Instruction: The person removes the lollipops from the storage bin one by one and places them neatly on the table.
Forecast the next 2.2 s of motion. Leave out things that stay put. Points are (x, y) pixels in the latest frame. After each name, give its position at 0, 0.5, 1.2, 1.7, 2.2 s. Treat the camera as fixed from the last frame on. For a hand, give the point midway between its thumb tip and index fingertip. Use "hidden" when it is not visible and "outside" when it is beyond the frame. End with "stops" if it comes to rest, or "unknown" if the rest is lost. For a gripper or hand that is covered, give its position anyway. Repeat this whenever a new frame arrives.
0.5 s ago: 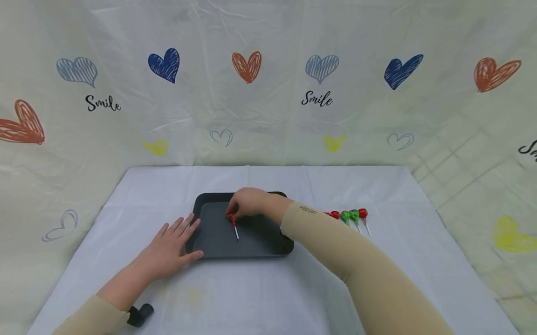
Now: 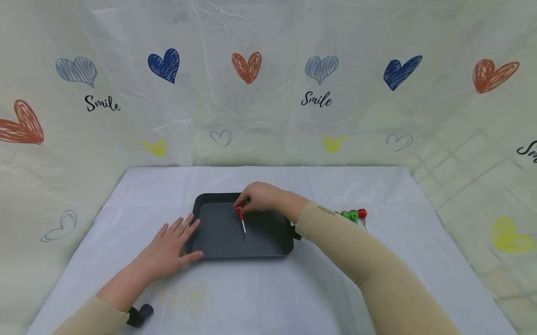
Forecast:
red lollipop: (240, 213) (264, 202) (324, 203) (364, 213) (374, 215)
right hand: (245, 212) (270, 199) (330, 203) (370, 210) (380, 213)

